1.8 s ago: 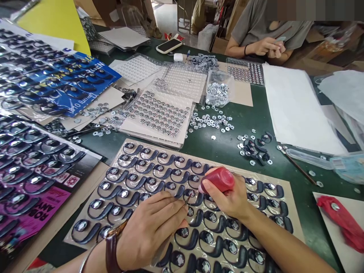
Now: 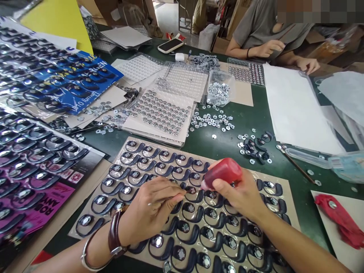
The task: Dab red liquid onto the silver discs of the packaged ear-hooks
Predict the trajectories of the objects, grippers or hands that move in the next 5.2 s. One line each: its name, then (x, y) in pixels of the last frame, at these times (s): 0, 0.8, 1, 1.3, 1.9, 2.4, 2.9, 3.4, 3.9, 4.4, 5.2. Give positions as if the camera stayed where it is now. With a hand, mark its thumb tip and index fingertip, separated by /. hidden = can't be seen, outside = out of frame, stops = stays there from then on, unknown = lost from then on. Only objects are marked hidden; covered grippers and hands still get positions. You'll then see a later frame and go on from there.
red squeeze bottle: (222, 174) (218, 163) (217, 163) (219, 162) (221, 161) (223, 162) (223, 162) (222, 163) (218, 168) (225, 147) (219, 149)
thin metal tweezers: (166, 198) (185, 203) (185, 203) (186, 202) (186, 202) (185, 201) (181, 199) (177, 190) (177, 168) (183, 185) (192, 195)
left hand: (179, 198)/(189, 196) (195, 200)/(201, 193) (194, 200)/(201, 194) (193, 200)/(202, 193) (191, 201)/(201, 193) (191, 199)/(201, 193) (190, 195)/(203, 191) (188, 186)/(202, 184) (187, 169)/(192, 172) (192, 183)/(201, 177) (196, 190)/(203, 181)
right hand: (210, 181)/(209, 177) (205, 167)/(207, 163) (205, 166)/(207, 164) (207, 163)/(207, 165) (208, 162)/(208, 165) (210, 162)/(212, 162) (211, 161)/(211, 167) (210, 163)/(210, 169) (202, 173)/(207, 169) (213, 147)/(214, 150) (207, 150)/(209, 149)

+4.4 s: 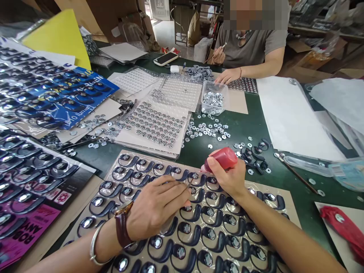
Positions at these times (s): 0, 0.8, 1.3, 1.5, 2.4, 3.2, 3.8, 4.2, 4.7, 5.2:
red squeeze bottle: (221, 161) (215, 163) (217, 162) (218, 162) (220, 162) (213, 159) (243, 167) (239, 168) (242, 167) (244, 166)
thin metal tweezers: (177, 206) (187, 215) (187, 212) (187, 211) (178, 197) (174, 183) (205, 201) (207, 211) (207, 208) (205, 202)
left hand: (187, 203)/(196, 195) (192, 208)/(199, 198) (193, 205)/(199, 196) (193, 205)/(199, 196) (187, 193)/(199, 190) (183, 182)/(191, 180) (219, 205)/(222, 198) (218, 207)/(223, 200) (217, 204)/(225, 199) (214, 199)/(226, 196)
right hand: (208, 160)/(210, 164) (202, 164)/(205, 162) (205, 162)/(207, 164) (205, 161)/(207, 164) (208, 161)/(210, 167) (203, 163)/(206, 168) (230, 166)/(231, 168) (226, 169)/(228, 168) (231, 165)/(230, 169) (232, 164)/(232, 171)

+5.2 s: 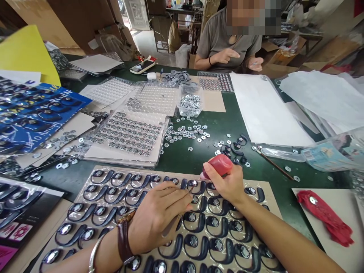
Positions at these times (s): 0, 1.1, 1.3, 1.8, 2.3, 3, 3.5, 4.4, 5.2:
red squeeze bottle: (218, 167) (215, 171) (219, 166) (218, 185) (216, 185) (218, 183) (220, 181) (217, 185) (216, 204)
thin metal tweezers: (177, 212) (166, 214) (168, 247) (179, 245) (179, 245) (177, 242) (175, 240) (168, 219) (178, 272)
left hand: (187, 207)/(199, 202) (175, 210)/(189, 204) (181, 236)/(196, 224) (190, 238)/(200, 226) (190, 237)/(200, 225) (188, 233)/(201, 225) (184, 231)/(199, 222) (181, 215)/(193, 211) (186, 268)/(195, 252)
right hand: (206, 167)/(208, 173) (202, 174)/(205, 173) (211, 171)/(209, 172) (204, 192)/(205, 186) (203, 188)/(205, 187) (206, 184)/(208, 185) (208, 182)/(209, 190) (205, 191)/(207, 189) (202, 211)/(205, 207)

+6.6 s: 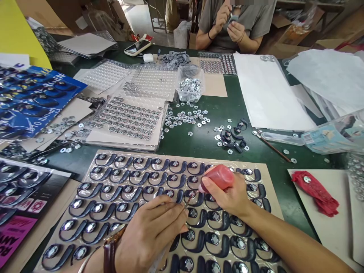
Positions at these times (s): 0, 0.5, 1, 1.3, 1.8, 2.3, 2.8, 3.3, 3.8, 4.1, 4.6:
red squeeze bottle: (217, 178) (217, 180) (214, 187) (210, 187) (224, 203) (218, 206) (220, 202) (223, 202) (224, 203) (221, 207) (231, 209)
thin metal tweezers: (172, 234) (165, 224) (162, 215) (161, 219) outside outside outside (178, 272) outside (165, 262) (164, 258)
left hand: (179, 228)/(191, 218) (173, 217)/(191, 211) (174, 211)/(187, 208) (175, 213)/(187, 211) (183, 265)/(192, 251) (186, 271)/(195, 250) outside/(195, 251) (185, 268)/(196, 250) (181, 259)/(196, 249) (178, 251)/(193, 248) (177, 248)/(191, 246)
right hand: (205, 181)/(206, 184) (205, 182)/(206, 183) (200, 194)/(201, 186) (197, 202)/(201, 188) (209, 210)/(209, 203) (201, 214)/(203, 204) (206, 206)/(206, 204) (210, 204)/(210, 205) (210, 206)/(210, 207) (207, 210)/(208, 210) (230, 247)/(226, 227)

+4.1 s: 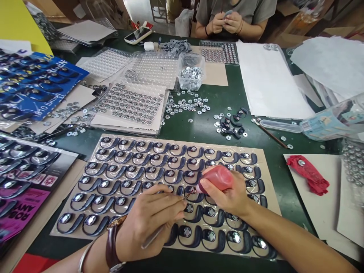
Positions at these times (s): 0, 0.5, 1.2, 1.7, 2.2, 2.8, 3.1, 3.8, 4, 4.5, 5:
red squeeze bottle: (216, 180) (224, 176) (210, 199) (213, 197) (214, 195) (215, 198) (213, 203) (223, 225) (217, 228) (212, 231) (215, 228)
thin metal tweezers: (165, 221) (163, 218) (172, 259) (171, 259) (170, 258) (166, 259) (155, 245) outside outside outside outside
left hand: (176, 214)/(190, 211) (175, 212)/(188, 209) (179, 256)/(186, 243) (178, 253)/(186, 242) (178, 252)/(187, 242) (175, 252)/(186, 241) (169, 237)/(183, 234) outside outside outside outside
right hand: (203, 183)/(204, 183) (221, 202)/(219, 194) (196, 205)/(196, 197) (201, 200)/(201, 195) (201, 198)/(203, 197) (202, 200)/(202, 200) (197, 209)/(200, 204) (205, 229)/(206, 222) (199, 233)/(201, 220) (195, 235)/(197, 227) (200, 229)/(203, 224)

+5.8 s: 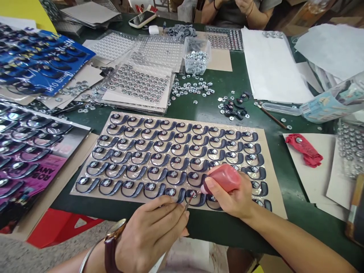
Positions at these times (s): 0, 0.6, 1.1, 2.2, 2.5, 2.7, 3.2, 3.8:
red squeeze bottle: (222, 180) (218, 193) (254, 182) (252, 187) (250, 184) (248, 184) (250, 183) (251, 185)
thin metal tweezers: (173, 234) (162, 224) (192, 242) (205, 232) stops
left hand: (185, 229)/(192, 218) (174, 215)/(189, 214) (201, 238)/(206, 224) (209, 236)/(218, 224) (210, 236)/(218, 223) (209, 235)/(217, 223) (212, 233)/(220, 222) (213, 228)/(222, 222)
right hand: (207, 181)/(208, 183) (201, 200)/(207, 189) (236, 185)/(238, 180) (234, 187)/(237, 183) (234, 185)/(236, 184) (232, 185)/(234, 182) (235, 182)/(237, 186) (236, 185)/(237, 187)

